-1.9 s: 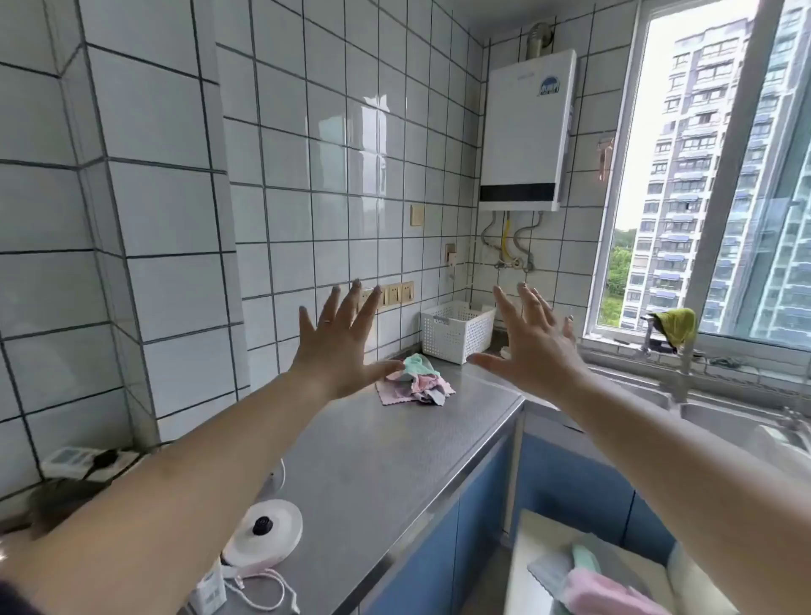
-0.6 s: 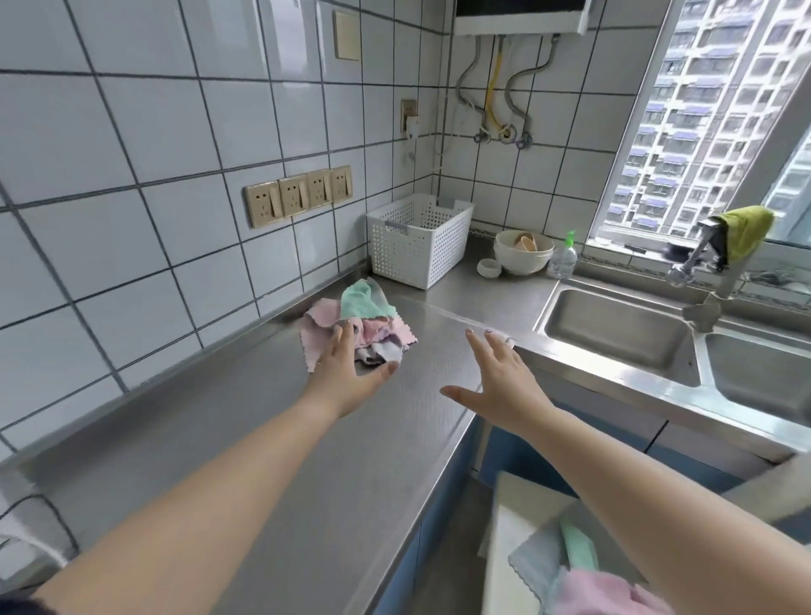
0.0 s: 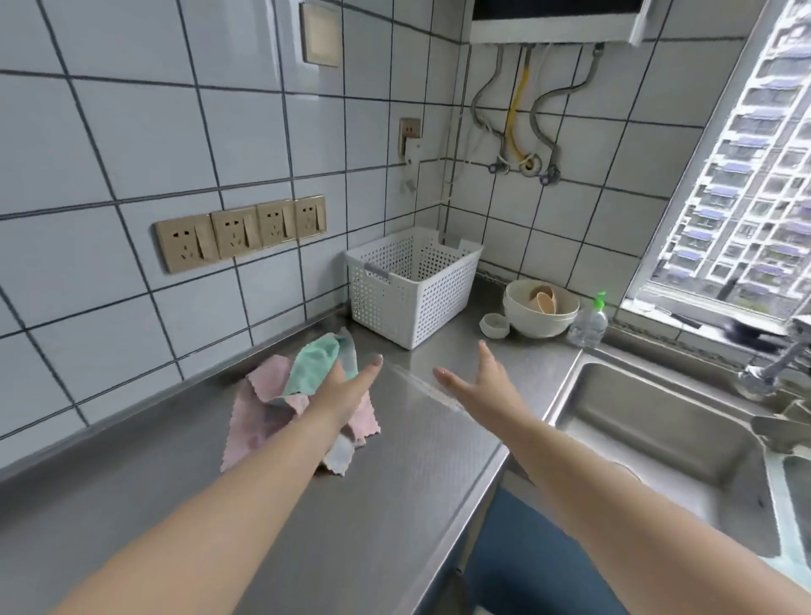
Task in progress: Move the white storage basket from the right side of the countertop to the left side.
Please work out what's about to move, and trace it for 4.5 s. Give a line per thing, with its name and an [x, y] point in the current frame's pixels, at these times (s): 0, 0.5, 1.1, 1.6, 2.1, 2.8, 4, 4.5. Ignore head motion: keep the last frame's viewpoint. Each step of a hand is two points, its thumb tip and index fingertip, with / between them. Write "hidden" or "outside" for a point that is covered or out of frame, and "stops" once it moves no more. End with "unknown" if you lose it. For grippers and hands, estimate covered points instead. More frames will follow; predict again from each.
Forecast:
white perforated storage basket: [413, 285] [413, 285] [411, 283] [411, 297] [393, 325] [115, 510] outside outside
left hand: [381, 348]/[347, 355] [394, 261]/[365, 274] [392, 268]/[379, 282] [380, 277]/[354, 285] [333, 341]/[320, 333] outside outside outside
right hand: [433, 367]/[480, 336] [428, 276]/[456, 273] [420, 284]/[428, 283] [439, 311]/[443, 291] [457, 356]/[445, 313] [264, 509]/[241, 448] outside outside

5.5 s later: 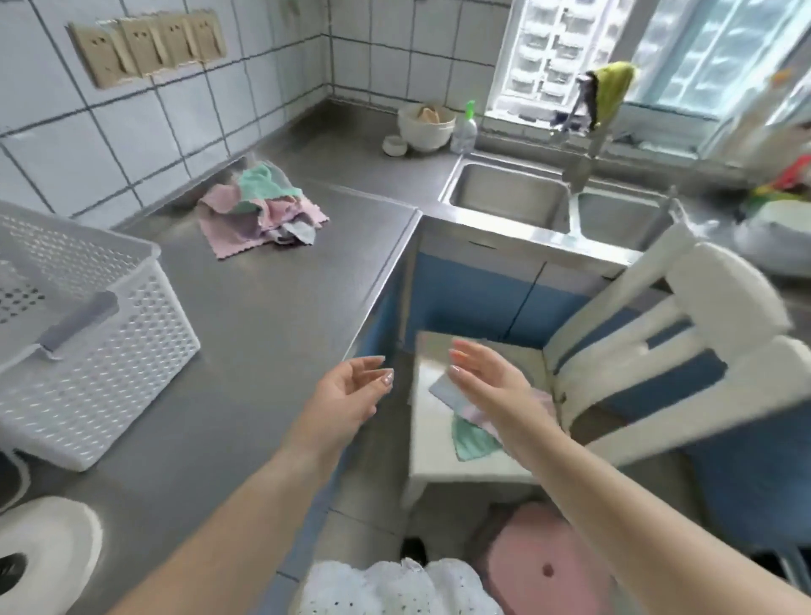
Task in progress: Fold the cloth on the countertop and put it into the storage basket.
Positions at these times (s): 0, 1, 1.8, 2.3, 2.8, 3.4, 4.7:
left hand: [390, 376]/[388, 361] outside outside outside outside outside outside
right hand: [444, 369]/[446, 339] outside outside outside outside outside outside

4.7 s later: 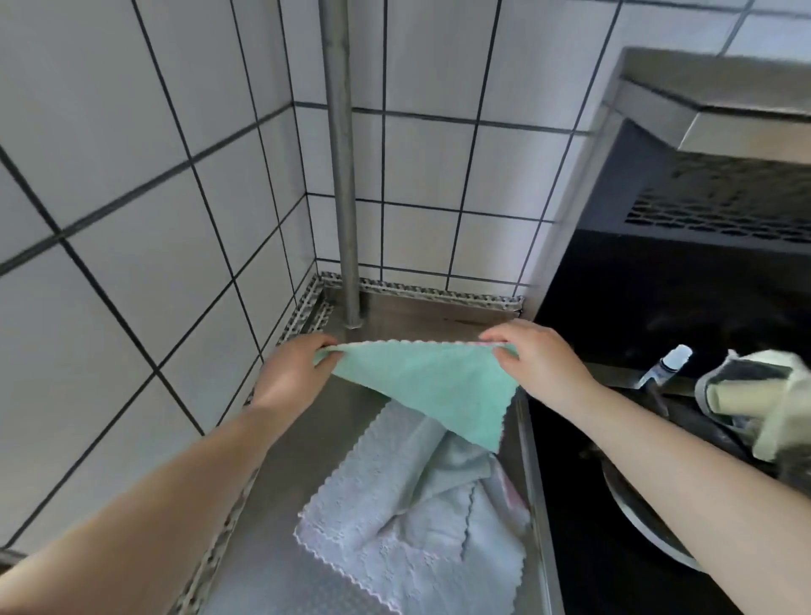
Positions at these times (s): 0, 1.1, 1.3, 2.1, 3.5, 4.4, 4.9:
green and pink two-sided cloth: [431, 380] [410, 539] [411, 544] [403, 509] [404, 518] [392, 479] [375, 488]
left hand: [336, 347]/[337, 342] [297, 589]/[300, 586] [311, 572]/[307, 570] [318, 462]/[313, 478] [354, 523]/[332, 494] [303, 480]/[274, 458] [323, 492]/[288, 446]
right hand: [498, 347]/[481, 336] [534, 556]/[529, 559] [515, 551]/[512, 548] [474, 450]/[475, 450] [436, 494]/[438, 476] [380, 442]/[397, 432] [402, 450]/[397, 440]

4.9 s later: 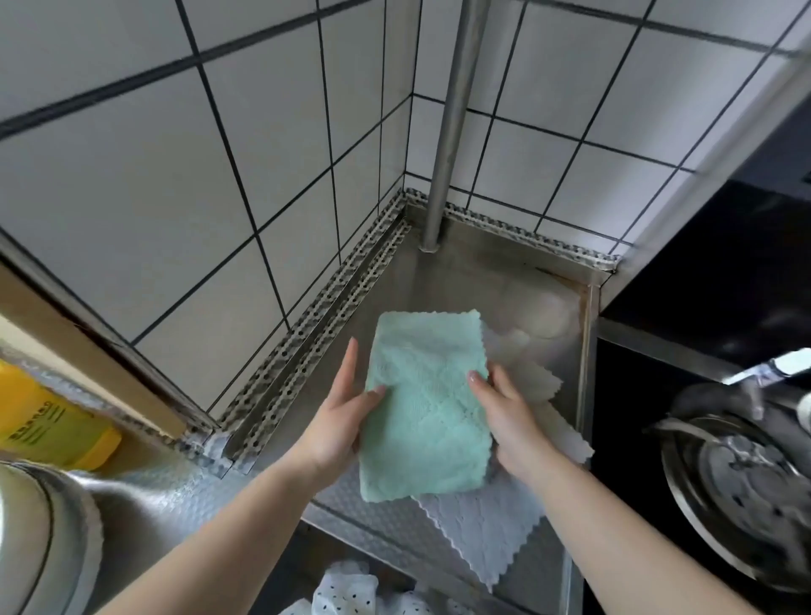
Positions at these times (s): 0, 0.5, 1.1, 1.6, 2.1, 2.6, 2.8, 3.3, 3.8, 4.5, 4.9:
green and pink two-sided cloth: [424, 403] [408, 446] [407, 473] [414, 419] [412, 409] [411, 405] [411, 411] [410, 410] [411, 410] [306, 467] [306, 479]
left hand: [382, 389]/[357, 340] [373, 452]/[351, 399] [327, 529]/[375, 506] [376, 414]/[375, 437] [371, 386]/[368, 413] [402, 407]/[406, 380] [405, 412]/[398, 388] [354, 403]/[364, 382] [372, 400]/[371, 393] [263, 434]/[257, 399] [300, 472]/[308, 437]
right hand: [464, 372]/[461, 362] [433, 480]/[456, 420] [468, 533]/[437, 517] [460, 429]/[453, 439] [453, 398]/[448, 413] [420, 401]/[418, 374] [414, 420]/[422, 395] [444, 396]/[460, 377] [438, 394]/[443, 396] [338, 476]/[342, 457] [359, 474]/[381, 427]

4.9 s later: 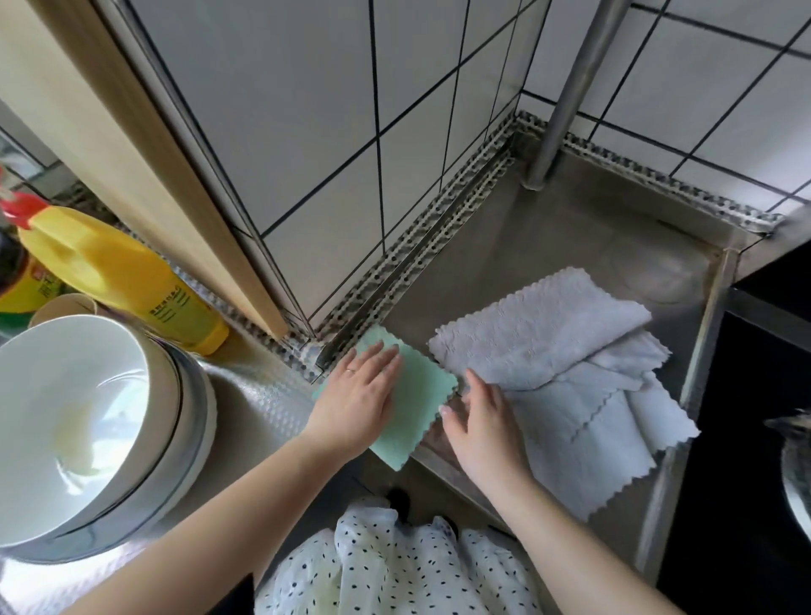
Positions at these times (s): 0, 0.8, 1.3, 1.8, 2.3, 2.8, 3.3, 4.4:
green and pink two-sided cloth: [390, 398] [405, 377] stops
pink and gray two-sided cloth: [545, 340] [545, 340] [550, 339] [589, 288] [652, 166] [646, 213] [556, 385] [542, 362]
left hand: [386, 391]/[394, 361] [468, 377]/[486, 357] [480, 388]/[491, 361] [514, 232]/[506, 239] [604, 27]/[577, 52] [576, 115]/[586, 113] [455, 381]/[467, 383] [488, 281]/[483, 286]
right hand: [443, 404]/[467, 363] [543, 440]/[550, 416] [592, 384]/[595, 388] [712, 288]/[703, 264] outside outside [659, 477]/[673, 503] [652, 350]/[650, 362]

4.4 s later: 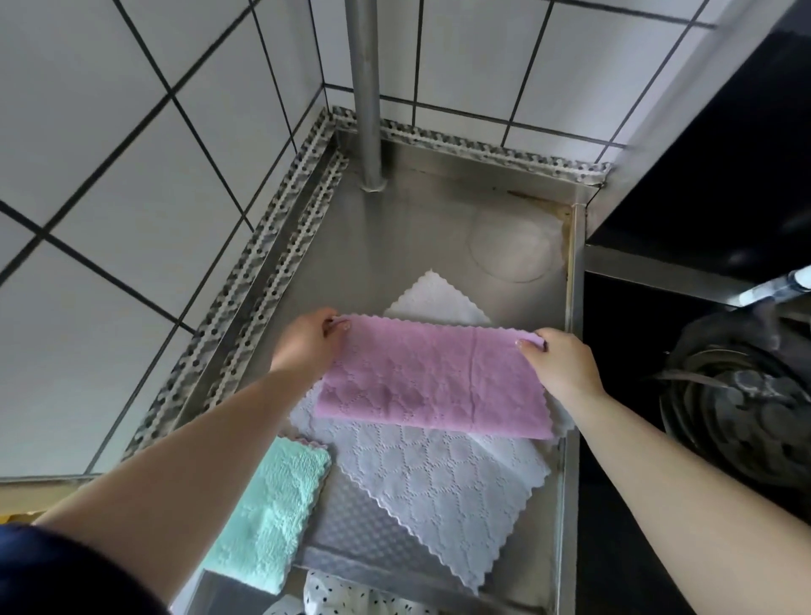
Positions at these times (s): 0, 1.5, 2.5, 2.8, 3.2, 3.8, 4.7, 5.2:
pink and gray two-sided cloth: [433, 377] [426, 377] [435, 403] [437, 412] [435, 410] [435, 331] [426, 340] [432, 341]
left hand: [340, 319]/[340, 324] [404, 430]/[416, 433] [393, 402]/[368, 353] [386, 427]/[409, 405] [376, 472]/[394, 437] [383, 319]/[387, 334] [407, 335]/[397, 303] [374, 358]/[379, 368]
right hand: [524, 341]/[526, 353] [422, 334]/[427, 329] [471, 406]/[496, 359] [479, 420]/[464, 403] [497, 476]/[469, 445] [480, 316]/[478, 332] [429, 351]/[435, 324] [485, 337]/[489, 324]

